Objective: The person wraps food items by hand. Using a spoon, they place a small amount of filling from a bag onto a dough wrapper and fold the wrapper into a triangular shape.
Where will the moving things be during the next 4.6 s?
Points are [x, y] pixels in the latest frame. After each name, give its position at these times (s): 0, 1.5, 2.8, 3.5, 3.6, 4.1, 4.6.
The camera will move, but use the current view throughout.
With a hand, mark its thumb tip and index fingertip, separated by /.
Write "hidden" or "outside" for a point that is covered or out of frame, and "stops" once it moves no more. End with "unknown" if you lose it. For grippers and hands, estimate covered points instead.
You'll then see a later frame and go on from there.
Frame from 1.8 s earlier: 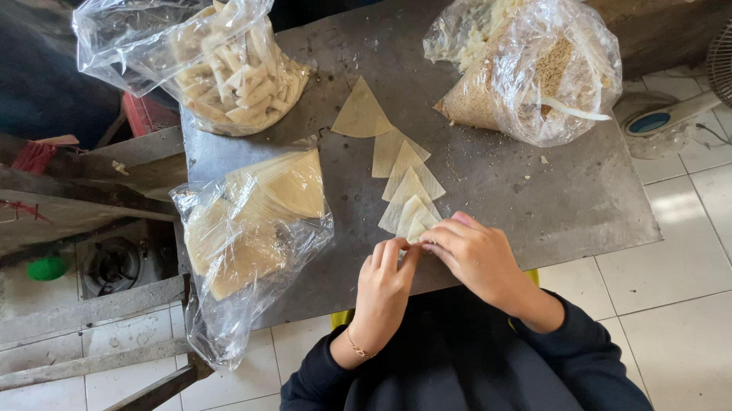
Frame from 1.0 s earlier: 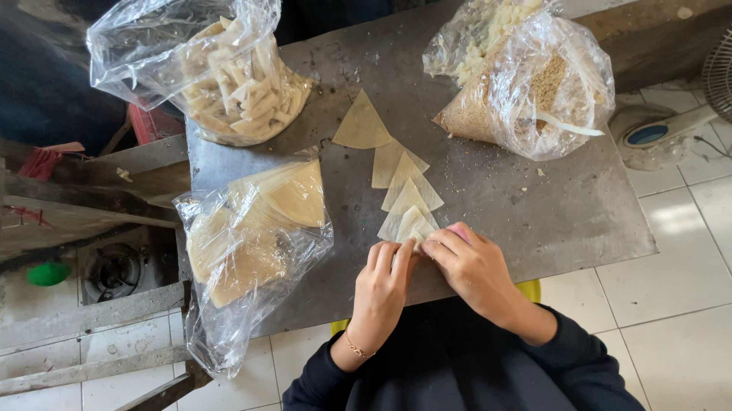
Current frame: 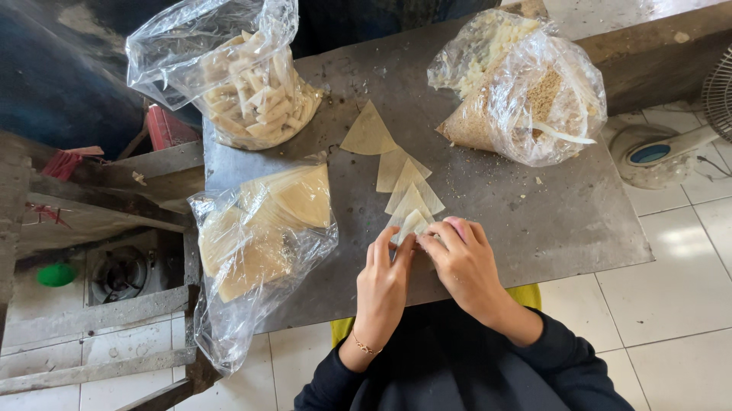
white plastic spoon: [559, 135] [559, 135] [559, 135] [562, 103] [558, 100] [575, 95] [571, 162]
small rolled dough wrapper: [412, 232] [424, 218] hidden hidden hidden hidden hidden
left hand: [410, 255]/[409, 235] [410, 254]/[406, 215] [426, 269]/[428, 257] [438, 279]/[437, 265] [440, 278]/[436, 265] [437, 275]/[434, 266] [437, 275]/[435, 251]
right hand: [432, 251]/[422, 232] [437, 226]/[438, 216] [537, 153]/[555, 117] [591, 100]/[580, 90] [589, 94]/[579, 87] [632, 94]/[613, 91] [631, 159]/[616, 158]

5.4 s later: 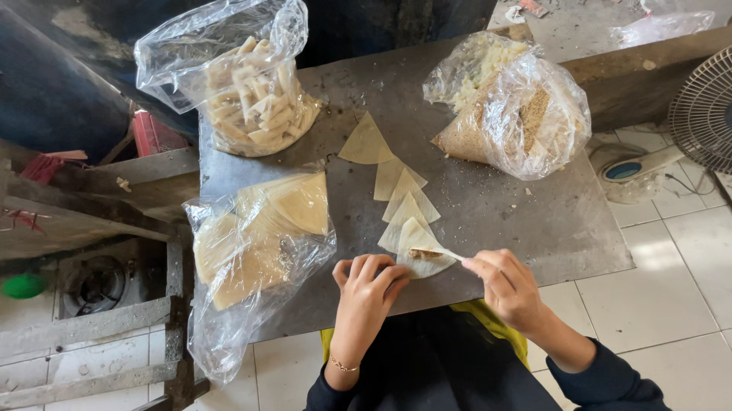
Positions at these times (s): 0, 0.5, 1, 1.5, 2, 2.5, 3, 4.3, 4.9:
white plastic spoon: [440, 251] [440, 257] [439, 265] [587, 135] [555, 134] stops
left hand: [407, 282]/[405, 271] [403, 275]/[398, 272] [406, 285]/[404, 278] [412, 286]/[416, 266] [415, 286]/[419, 271] [415, 286]/[420, 271] [414, 282]/[413, 274] [399, 281]/[412, 266] [407, 274]/[408, 265]
right hand: [484, 264]/[470, 257] [487, 269]/[470, 265] [478, 271]/[463, 270] [626, 159]/[615, 152] [492, 245]/[493, 236] [442, 284]/[439, 261] [428, 293]/[427, 267] [419, 257]/[428, 246] [418, 269]/[418, 260]

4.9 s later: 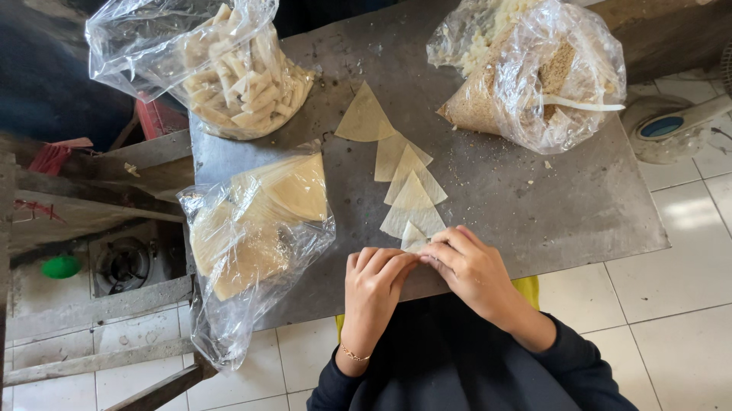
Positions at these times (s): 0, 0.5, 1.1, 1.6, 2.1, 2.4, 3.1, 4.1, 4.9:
triangular dough wrapper: [415, 241] [412, 240] [415, 239] [411, 239] [415, 240] [421, 247] [424, 243] [426, 254] [434, 249]
left hand: [413, 265]/[414, 255] [414, 259]/[411, 252] [416, 262]/[413, 252] [410, 259]/[409, 244] [415, 262]/[414, 247] [418, 265]/[419, 253] [415, 261]/[416, 245] [417, 271]/[420, 254] [429, 267]/[426, 241]
right hand: [424, 260]/[424, 250] [421, 252]/[426, 246] [427, 254]/[421, 246] [427, 255]/[417, 243] [428, 255]/[421, 243] [435, 265]/[426, 250] [431, 256]/[426, 242] [434, 263]/[428, 248] [527, 247]/[556, 232]

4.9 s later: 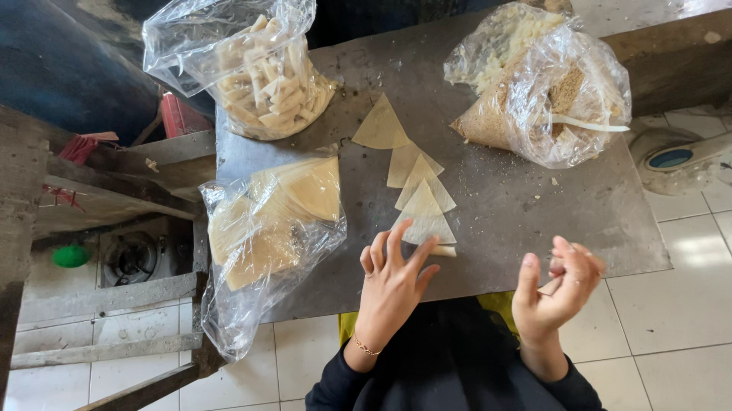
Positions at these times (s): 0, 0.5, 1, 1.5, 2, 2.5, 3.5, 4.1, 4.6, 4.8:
white plastic spoon: [587, 123] [587, 123] [587, 123] [587, 123] [583, 118] [566, 97] [479, 270] [473, 263] [506, 235] [599, 149]
triangular dough wrapper: [440, 251] [330, 213] hidden hidden hidden hidden hidden hidden hidden hidden
triangular dough wrapper: [426, 216] [426, 216] [426, 216] [425, 218] [428, 220] [448, 257] [442, 256] [446, 254] stops
left hand: [435, 268]/[433, 242] [321, 229]/[315, 220] [211, 46]/[199, 32] [419, 261]/[428, 244] [408, 248]/[421, 239] [434, 292]/[439, 281] [410, 282]/[415, 273] [413, 279]/[416, 273] [426, 281]/[439, 266] [433, 284]/[447, 269]
right hand: [530, 253]/[559, 239] [565, 271]/[599, 270] [550, 268]/[571, 262] [589, 160]/[610, 125] [598, 115]/[605, 111] [585, 108]/[573, 96] [518, 281]/[506, 269] [515, 283]/[502, 269] [551, 250]/[538, 240] [658, 172]/[643, 167]

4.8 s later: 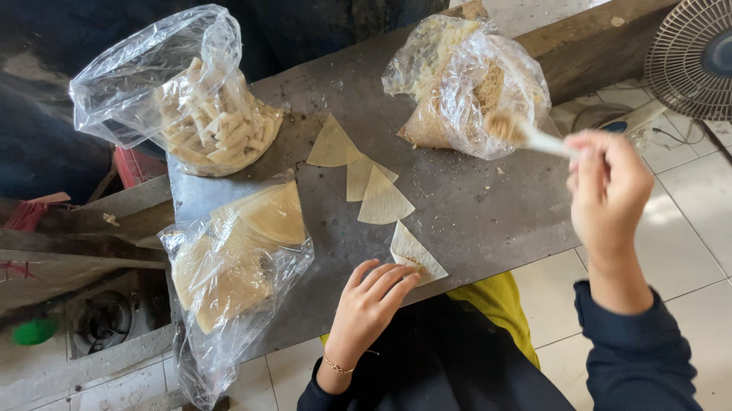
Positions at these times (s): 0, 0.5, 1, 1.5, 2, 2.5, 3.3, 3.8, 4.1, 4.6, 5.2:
white plastic spoon: [531, 137] [513, 111] stops
left hand: [402, 289]/[413, 273] [401, 292]/[409, 275] [404, 287]/[405, 276] [401, 289]/[405, 275] [394, 276]/[394, 270] [399, 270]/[404, 261] [389, 282]/[402, 263] [392, 280]/[401, 262] [392, 279]/[402, 259] [392, 274]/[403, 253] [393, 273]/[402, 251]
right hand: [587, 151]/[573, 148] [479, 213]/[483, 210] [435, 273]/[438, 268] [418, 287]/[412, 261] [416, 284]/[413, 270] [417, 269]/[418, 258] [418, 273]/[414, 260] [413, 266]/[413, 258] [420, 266]/[410, 255] [418, 262]/[412, 256] [416, 258]/[409, 247]

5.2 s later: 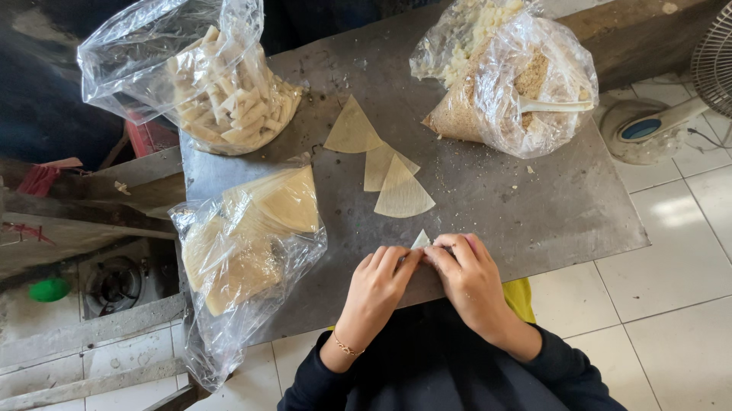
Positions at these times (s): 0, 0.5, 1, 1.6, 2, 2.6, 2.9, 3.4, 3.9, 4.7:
triangular dough wrapper: [421, 244] [420, 243] [419, 242] [415, 242] [423, 237] [371, 237] [167, 75] hidden hidden hidden
left hand: [406, 273]/[417, 250] [409, 266]/[418, 239] [403, 263]/[414, 238] [410, 266]/[415, 236] [416, 263]/[416, 228] [362, 249]/[356, 241] [155, 96]/[142, 97] [363, 166]/[361, 161] [379, 194]/[369, 184] [370, 209]/[373, 190]
right hand: [431, 258]/[426, 246] [432, 260]/[426, 244] [429, 258]/[424, 238] [432, 257]/[428, 239] [451, 248]/[441, 222] [484, 239]/[478, 223] [475, 237]/[461, 223] [499, 228]/[493, 223] [545, 150]/[554, 127] [569, 137]/[574, 115]

